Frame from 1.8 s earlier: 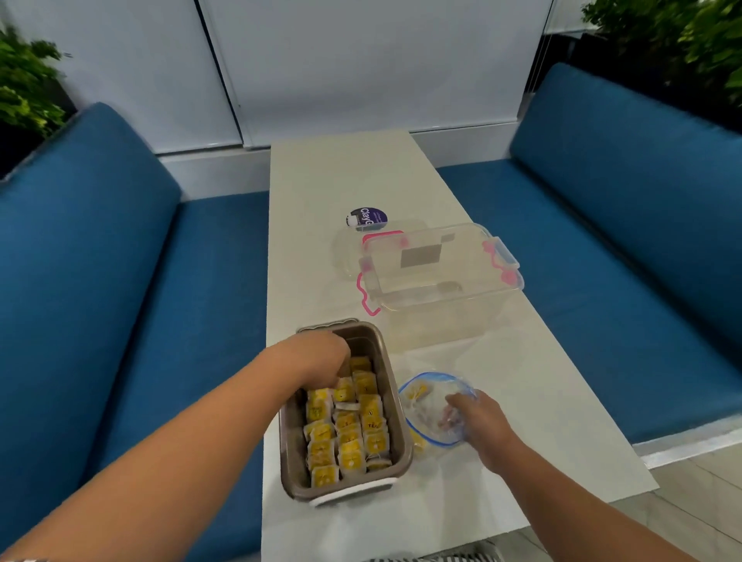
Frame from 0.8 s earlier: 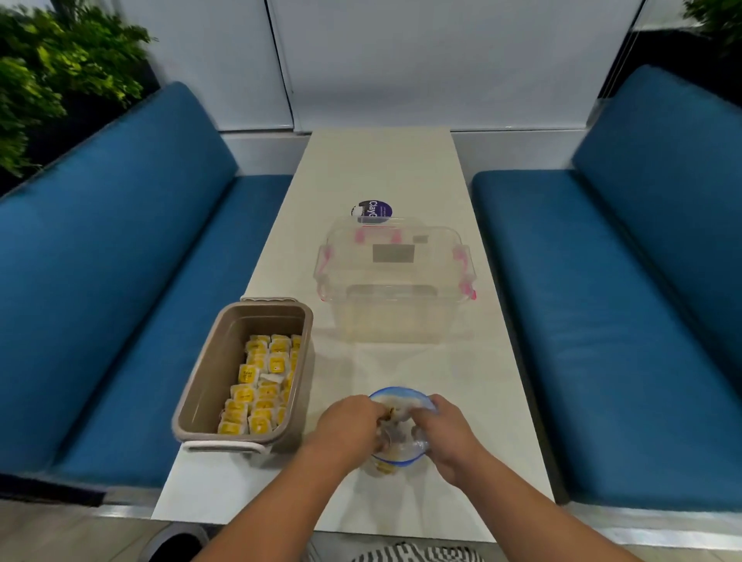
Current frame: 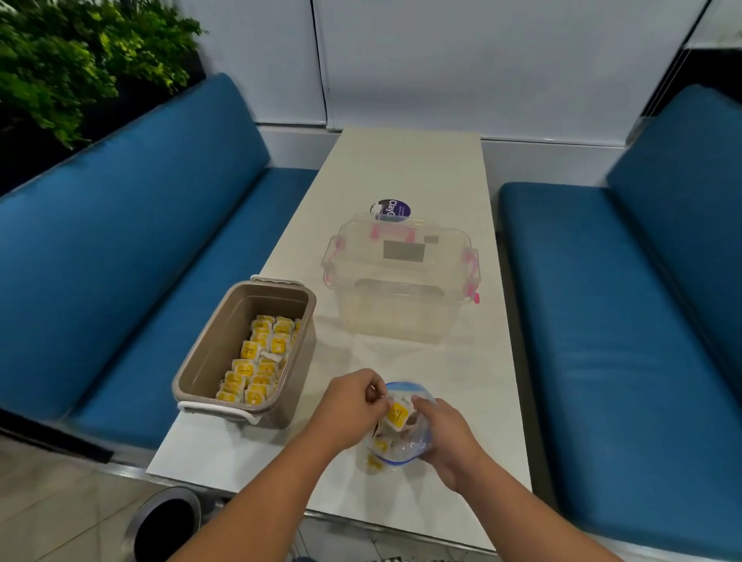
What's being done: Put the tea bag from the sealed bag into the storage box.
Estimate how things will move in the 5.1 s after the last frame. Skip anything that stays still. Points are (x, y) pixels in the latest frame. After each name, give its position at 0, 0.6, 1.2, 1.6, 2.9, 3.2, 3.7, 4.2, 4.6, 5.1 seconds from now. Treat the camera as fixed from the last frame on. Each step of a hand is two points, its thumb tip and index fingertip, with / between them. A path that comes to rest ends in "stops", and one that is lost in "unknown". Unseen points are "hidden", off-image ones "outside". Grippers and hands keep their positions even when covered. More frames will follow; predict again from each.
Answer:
clear zip bag with blue seal: (401, 429) (400, 413) (372, 388) (360, 386) (362, 393) (361, 392) (349, 389) (376, 403) (398, 411) (403, 408)
tea bag with yellow tag: (398, 414) (391, 411) (358, 332) (281, 311) (273, 391) (272, 397) (272, 392) hidden hidden hidden
left hand: (389, 400)/(385, 396) (388, 416)/(404, 406) (369, 330)/(363, 330) (287, 307)/(284, 307) (274, 379)/(284, 378) (271, 383)/(277, 383) (269, 379)/(277, 372) (362, 368)/(371, 369) (381, 397)/(385, 396) (394, 392)/(400, 396)
right hand: (413, 402)/(406, 407) (412, 387)/(402, 398) (395, 369)/(388, 377) (380, 381)/(374, 384) (382, 384)/(378, 383) (381, 384)/(375, 382) (360, 387)/(358, 393) (389, 393)/(383, 395) (409, 406)/(397, 393) (410, 394)/(397, 389)

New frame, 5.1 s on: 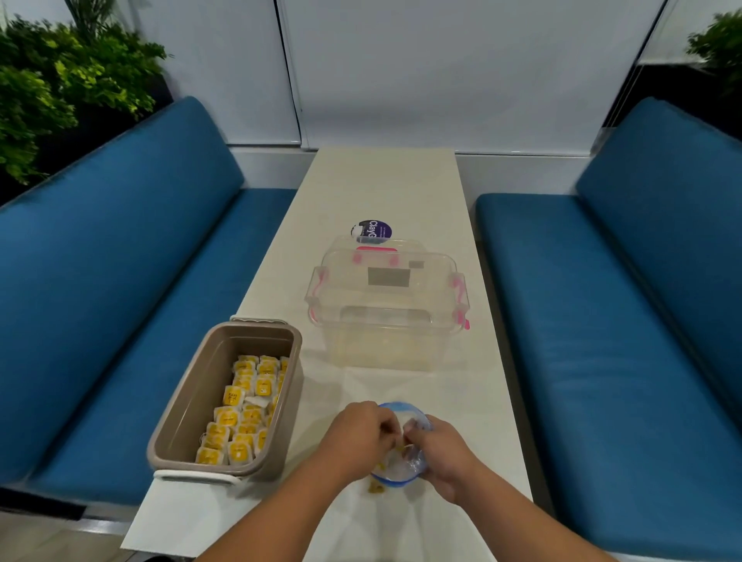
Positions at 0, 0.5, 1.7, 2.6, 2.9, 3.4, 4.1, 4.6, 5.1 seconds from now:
clear zip bag with blue seal: (400, 447) (383, 441) (347, 432) (339, 434) (352, 436) (388, 440) (393, 434) (389, 429) (358, 426)
tea bag with yellow tag: (398, 436) (382, 421) (286, 373) hidden hidden hidden hidden hidden hidden
tea bag with yellow tag: hidden hidden hidden hidden hidden hidden (393, 424) (385, 416) (317, 342)
left hand: (390, 433)/(397, 436) (383, 415)/(386, 411) (273, 376)/(278, 375) (285, 334)/(288, 333) (338, 389)/(344, 388) (361, 430)/(358, 426) (376, 414)/(377, 425) (365, 402)/(384, 396) (306, 336)/(307, 340)
right hand: (407, 432)/(393, 427) (388, 432)/(375, 419) (368, 432)/(360, 438) (348, 434)/(356, 439) (362, 438)/(365, 432) (396, 439)/(398, 433) (409, 415)/(401, 416) (404, 415)/(393, 409) (380, 415)/(373, 413)

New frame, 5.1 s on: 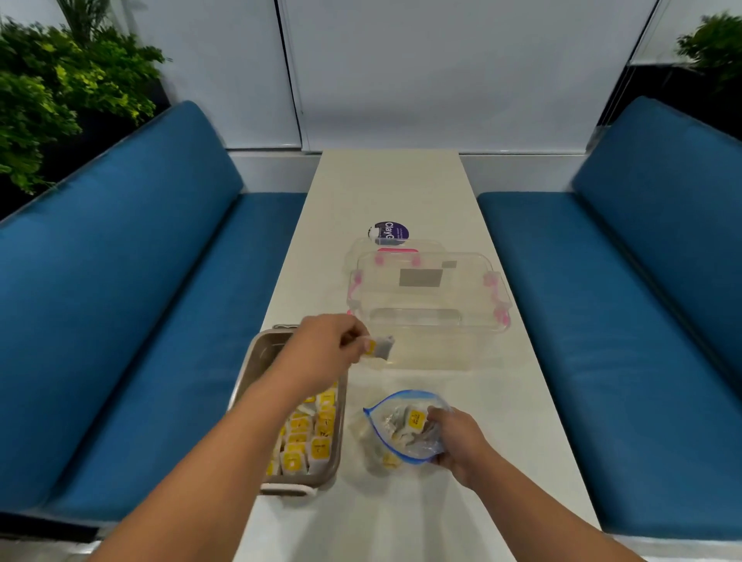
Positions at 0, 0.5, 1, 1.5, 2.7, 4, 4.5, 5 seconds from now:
clear zip bag with blue seal: (406, 429) (404, 426) (404, 428) (403, 428) (408, 438) (434, 429) (402, 426) (393, 414)
tea bag with yellow tag: (378, 346) (318, 357) (328, 369) (328, 371) hidden hidden hidden hidden
tea bag with yellow tag: hidden hidden hidden hidden hidden (433, 418) (405, 370) (315, 367)
left hand: (366, 341)/(367, 345) (321, 351)/(322, 353) (316, 361)/(327, 362) (307, 366)/(327, 359) (405, 383)/(410, 377) (418, 413)/(430, 398) (399, 361)/(402, 361) (313, 363)/(313, 362)
right hand: (428, 417)/(419, 415) (427, 423)/(422, 425) (426, 430)/(421, 430) (427, 428)/(420, 432) (426, 432)/(417, 427) (441, 416)/(430, 416) (421, 419)/(413, 417) (406, 413)/(401, 413)

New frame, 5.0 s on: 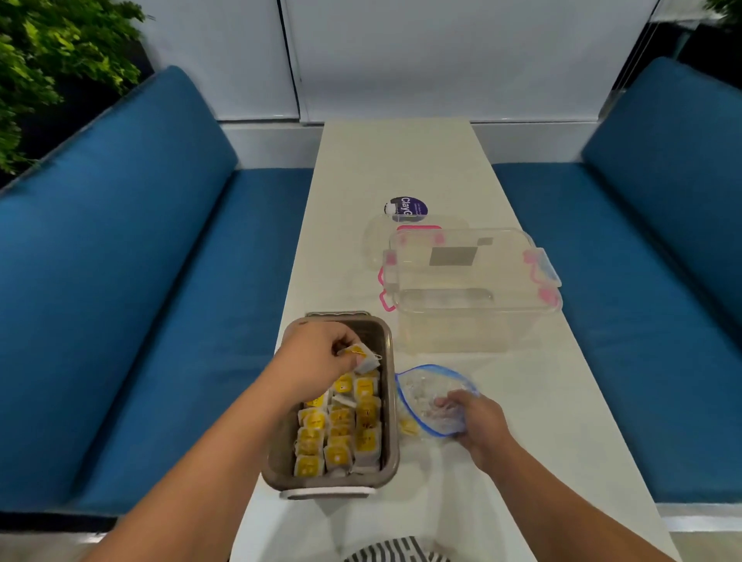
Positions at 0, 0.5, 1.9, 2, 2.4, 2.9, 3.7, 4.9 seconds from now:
clear zip bag with blue seal: (434, 401) (435, 403) (432, 407) (431, 413) (467, 427) (491, 435) (490, 407) (432, 412)
tea bag with yellow tag: (363, 358) (364, 399) hidden hidden hidden hidden hidden hidden
tea bag with yellow tag: hidden hidden hidden hidden hidden (473, 443) (492, 400) (350, 439)
left hand: (361, 354)/(362, 353) (357, 396)/(370, 390) (374, 366)/(368, 361) (394, 350)/(387, 351) (457, 408)/(461, 400) (459, 432)/(458, 427) (481, 403)/(495, 383) (355, 430)/(357, 428)
right hand: (449, 400)/(442, 399) (452, 397)/(446, 394) (450, 405)/(443, 405) (450, 408)/(447, 410) (482, 420)/(475, 417) (507, 428)/(509, 425) (501, 414)/(490, 411) (446, 413)/(443, 408)

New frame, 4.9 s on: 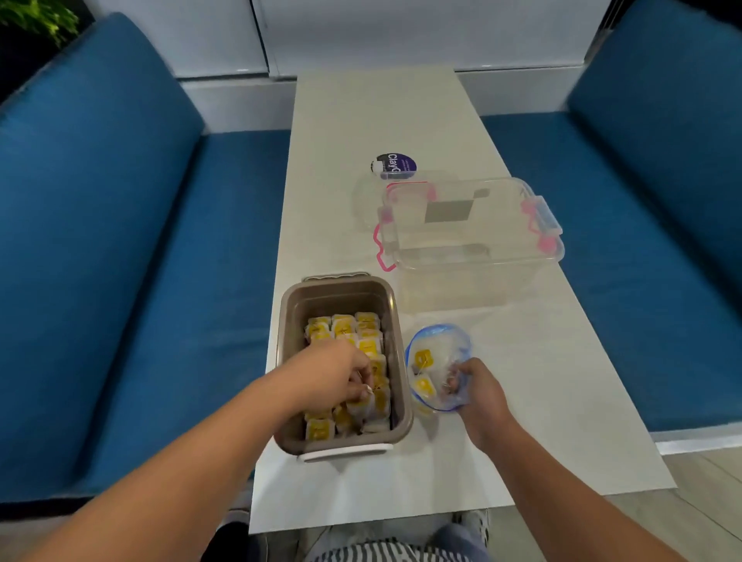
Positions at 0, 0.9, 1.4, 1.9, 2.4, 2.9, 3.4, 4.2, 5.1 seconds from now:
clear zip bag with blue seal: (438, 369) (444, 365) (474, 363) (492, 364) (479, 370) (458, 367) (440, 380) (439, 390) (475, 370)
tea bag with yellow tag: hidden hidden hidden hidden (485, 358) (465, 348) (370, 381) (347, 414) (350, 414)
left hand: (365, 392)/(367, 389) (377, 373)/(381, 363) (467, 342)/(474, 339) (464, 357)/(477, 345) (475, 341)/(475, 342) (460, 340)/(456, 332) (366, 376)/(366, 366) (340, 410)/(349, 397) (476, 383)/(480, 386)
right hand: (453, 368)/(448, 363) (462, 379)/(467, 376) (486, 369)/(500, 362) (497, 371)/(490, 363) (496, 374)/(481, 365) (474, 360)/(466, 361) (456, 377)/(450, 383) (447, 393)/(441, 405) (490, 383)/(479, 379)

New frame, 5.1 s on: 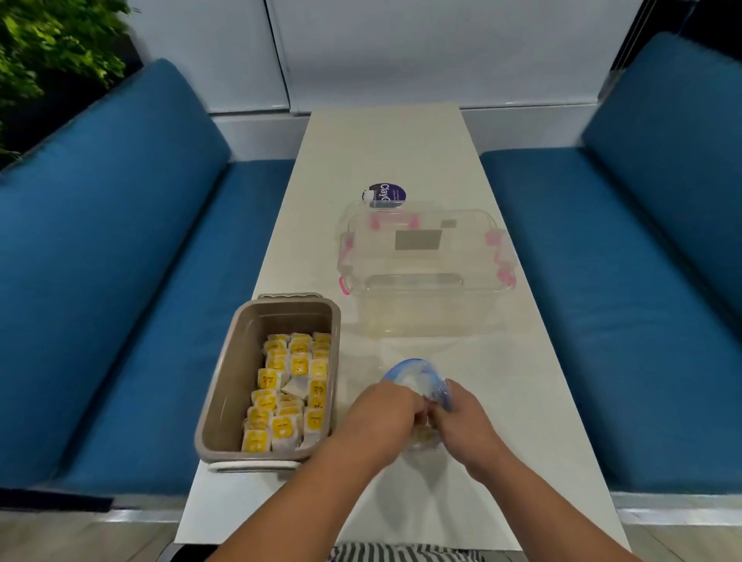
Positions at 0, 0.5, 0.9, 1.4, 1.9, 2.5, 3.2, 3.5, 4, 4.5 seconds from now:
clear zip bag with blue seal: (417, 397) (421, 403) (429, 399) (419, 396) (402, 393) (404, 394) (403, 396) (400, 398) (413, 401) (412, 408)
tea bag with yellow tag: hidden (421, 424) (420, 399) (415, 370) (309, 367) (285, 430) stops
left hand: (413, 411)/(421, 414) (411, 409)/(417, 412) (407, 391)/(412, 396) (412, 363)/(412, 366) (302, 365)/(297, 365) (294, 417)/(307, 411) (298, 402)/(306, 390) (363, 347)/(363, 346) (414, 389)/(412, 385) (408, 390)/(414, 390)
right hand: (428, 412)/(424, 408) (434, 427)/(442, 447) (446, 406)/(447, 400) (435, 384)/(430, 388) (422, 381)/(411, 388) (421, 382)/(409, 389) (421, 382)/(409, 386) (423, 383)/(405, 390) (426, 385)/(418, 394) (428, 386)/(413, 394)

